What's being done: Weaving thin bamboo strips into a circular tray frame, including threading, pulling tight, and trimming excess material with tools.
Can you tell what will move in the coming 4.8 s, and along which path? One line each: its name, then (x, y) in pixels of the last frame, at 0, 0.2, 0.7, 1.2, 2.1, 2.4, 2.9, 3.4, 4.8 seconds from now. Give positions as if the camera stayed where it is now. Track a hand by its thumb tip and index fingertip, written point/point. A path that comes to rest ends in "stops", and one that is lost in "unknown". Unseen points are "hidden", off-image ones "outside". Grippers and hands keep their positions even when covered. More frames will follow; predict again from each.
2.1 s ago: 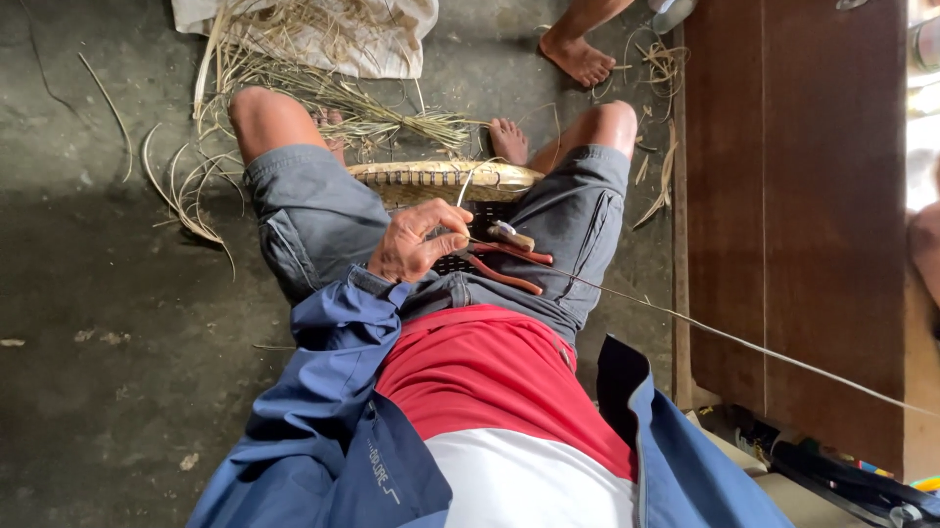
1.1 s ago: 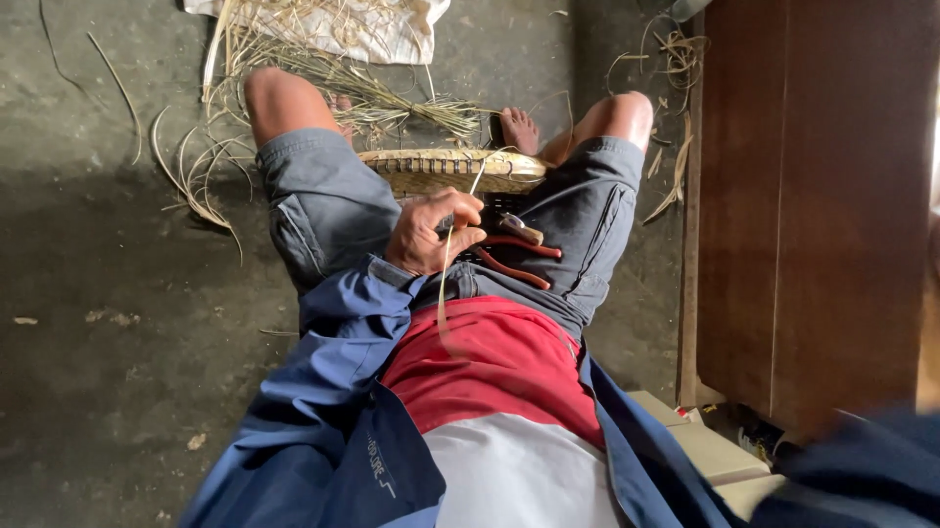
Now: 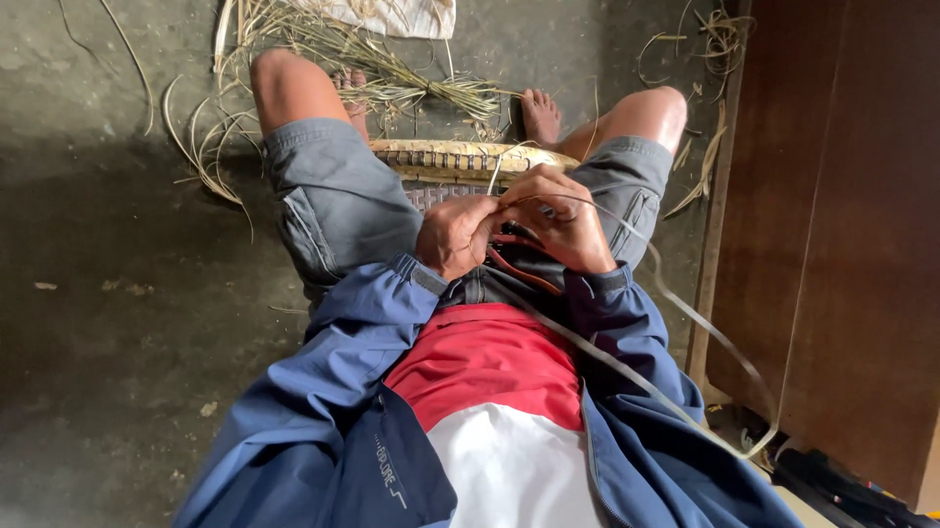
long thin bamboo strip: (749, 452) (705, 421) (713, 375) (714, 370) (713, 368) (712, 367) (712, 366) (715, 365) (731, 300)
round woven bamboo tray: (467, 160) (467, 160) (467, 160) (467, 160) (467, 160) (467, 160) (467, 160) (456, 149) (466, 132)
left hand: (506, 213)/(506, 210) (504, 213)/(509, 210) (506, 217)/(515, 205) (506, 221)/(513, 207) (503, 221)/(512, 208) (504, 219)/(512, 209) (504, 219)/(512, 209) (508, 212)/(502, 175) (506, 133)/(496, 165)
right hand: (497, 207)/(504, 206) (502, 204)/(505, 199) (530, 136)/(533, 134) (517, 140)/(521, 136) (519, 138)/(522, 133) (521, 138)/(523, 136) (519, 137)/(520, 134) (519, 136)/(522, 132) (515, 130)/(519, 129)

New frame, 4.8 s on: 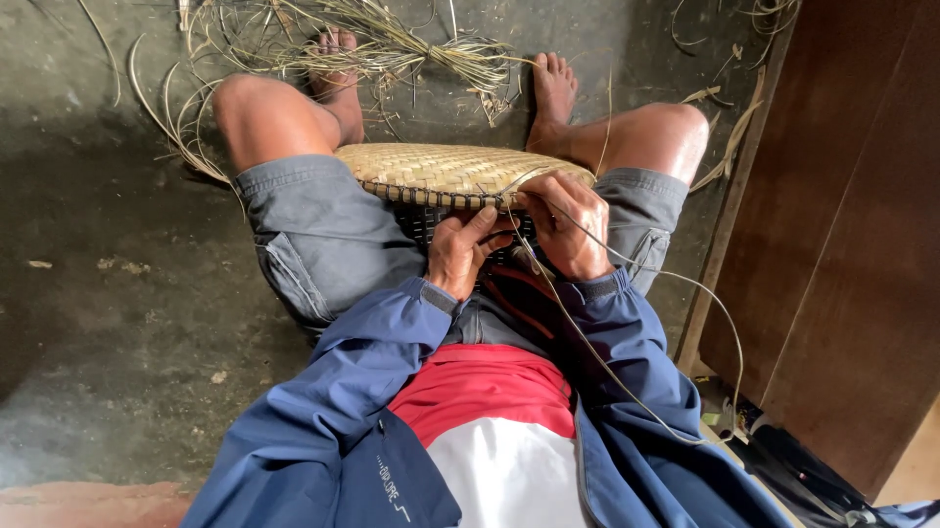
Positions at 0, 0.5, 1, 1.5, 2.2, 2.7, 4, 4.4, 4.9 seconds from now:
long thin bamboo strip: (728, 433) (724, 446) (727, 465) (728, 452) (724, 457) (808, 416) (696, 89) (704, 133) (744, 142)
round woven bamboo tray: (463, 175) (465, 182) (453, 194) (448, 192) (443, 191) (450, 229) stops
left hand: (506, 197)/(494, 230) (505, 211)/(504, 216) (518, 222)/(510, 225) (502, 209)/(506, 206) (486, 203)/(482, 208) (467, 189)/(464, 194) (481, 214)/(473, 201) (473, 188)/(467, 176) (481, 195)/(474, 188)
right hand: (516, 192)/(521, 192) (511, 196)/(516, 197) (506, 205)/(515, 207) (508, 203)/(510, 201) (495, 209)/(500, 202) (497, 225)/(508, 218) (520, 201)/(530, 192) (511, 207)/(519, 197) (511, 206)/(515, 197)

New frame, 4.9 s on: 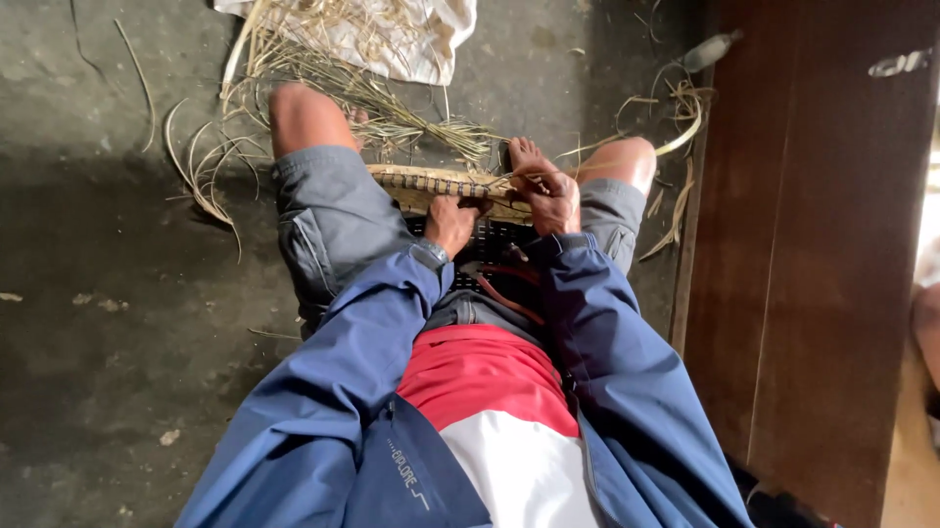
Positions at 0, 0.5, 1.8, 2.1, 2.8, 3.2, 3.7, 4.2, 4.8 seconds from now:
long thin bamboo strip: (679, 139) (628, 74) (623, 70) (636, 118) (642, 123) (647, 136) (644, 127) (481, 133) (677, 41)
left hand: (475, 213)/(468, 209) (461, 230)/(456, 224) (467, 213)/(463, 211) (467, 214)/(465, 216) (475, 211)/(470, 218) (458, 213)/(453, 219) (508, 158)/(509, 151) (487, 96)/(493, 92) (415, 179)/(421, 175)

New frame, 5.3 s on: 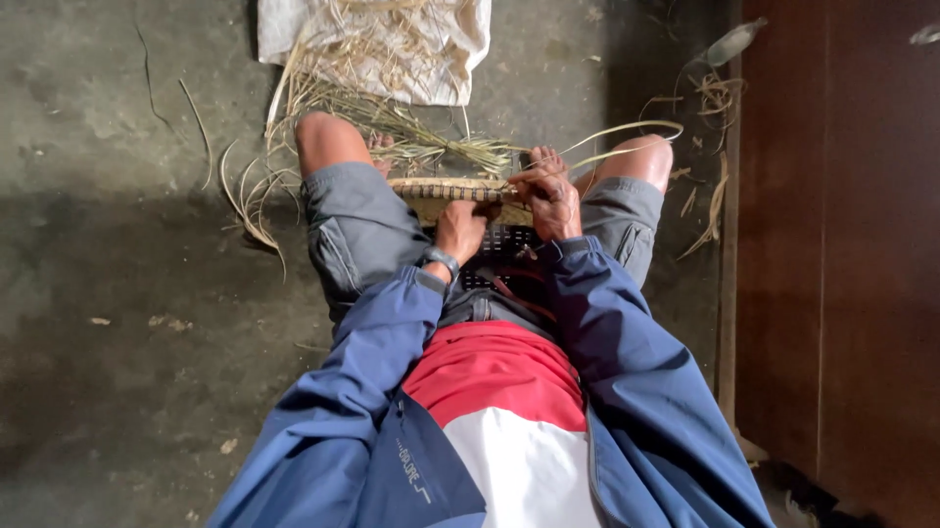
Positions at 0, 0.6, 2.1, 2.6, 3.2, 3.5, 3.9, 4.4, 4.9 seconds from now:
long thin bamboo strip: (661, 125) (627, 89) (525, 112) (489, 216) (521, 189) (519, 202) (507, 208) (511, 204) (493, 192)
round woven bamboo tray: (470, 198) (477, 195) (476, 202) (482, 204) (507, 205) (512, 205) (511, 208) (517, 207) (525, 196)
left hand: (481, 217)/(481, 218) (476, 228)/(466, 219) (506, 200)/(498, 204) (482, 230)/(480, 220) (520, 183)/(522, 177) (513, 201)/(517, 191) (508, 201)/(513, 190) (503, 189)/(507, 183) (491, 162)/(494, 157)
right hand: (518, 184)/(511, 174) (518, 184)/(515, 175) (518, 186)/(520, 185) (512, 194)/(512, 192) (514, 188)/(521, 189) (534, 212)/(538, 208) (506, 231)/(503, 221) (511, 230)/(514, 226) (482, 186)/(483, 192)

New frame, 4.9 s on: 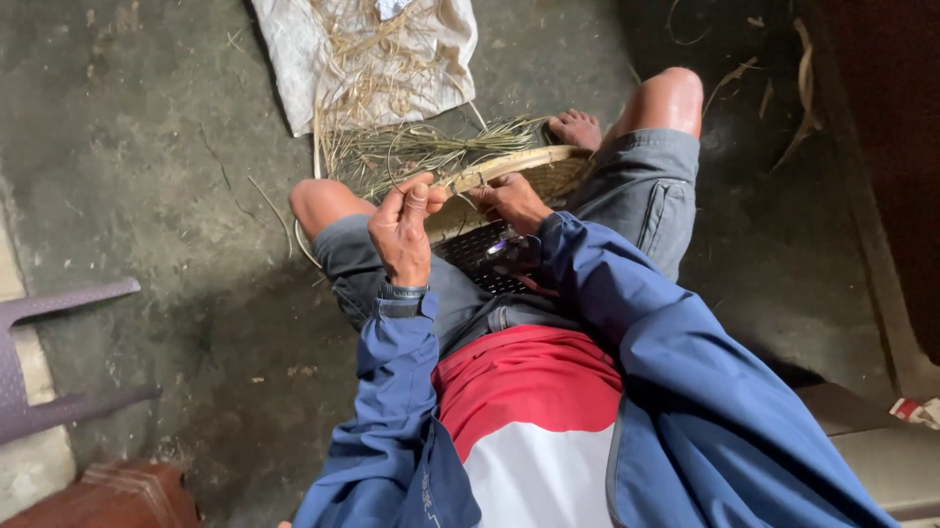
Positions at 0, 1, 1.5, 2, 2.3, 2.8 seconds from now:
left hand: (421, 182)/(429, 174) (427, 186)/(418, 171) (428, 187)/(425, 171) (438, 192)/(433, 174) (436, 195)/(428, 174) (449, 198)/(446, 181)
right hand: (466, 189)/(472, 192) (480, 191)/(489, 196) (462, 184)/(466, 189) (491, 194)/(501, 194) (464, 186)/(475, 202) (491, 218)/(491, 214)

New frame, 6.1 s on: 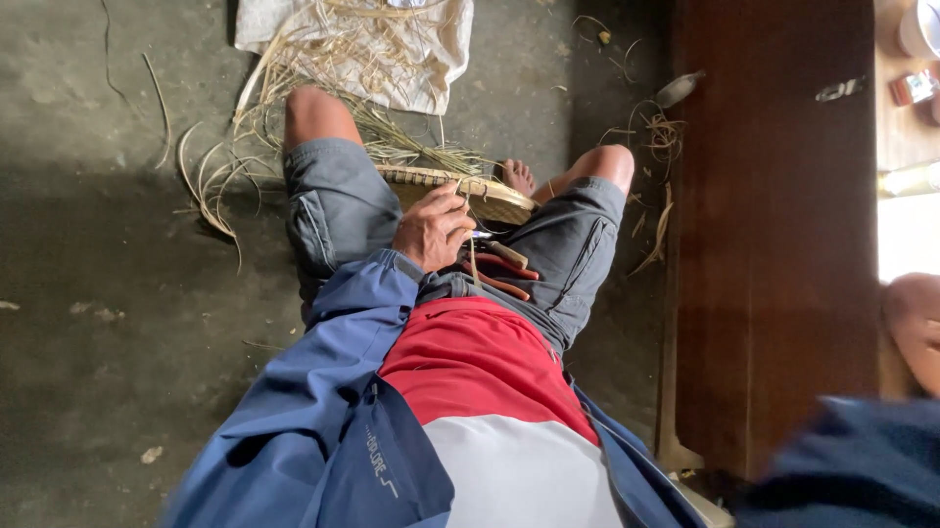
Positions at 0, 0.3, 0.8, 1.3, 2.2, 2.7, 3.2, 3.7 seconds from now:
long thin bamboo strip: (474, 271) (747, 85) (795, 350) (791, 346) (796, 351) (780, 354) (773, 361) (792, 358)
round woven bamboo tray: (463, 194) (456, 190) (440, 188) stops
left hand: (471, 231)/(470, 226) (471, 233)/(470, 229) (467, 232)/(467, 232) (469, 231)/(466, 233) (469, 230)/(467, 230) (471, 230)/(470, 228) (467, 223)/(478, 206) (460, 221)/(446, 208)
right hand: (908, 150)/(891, 150) (587, 141)/(573, 140) (473, 172)/(475, 174) stops

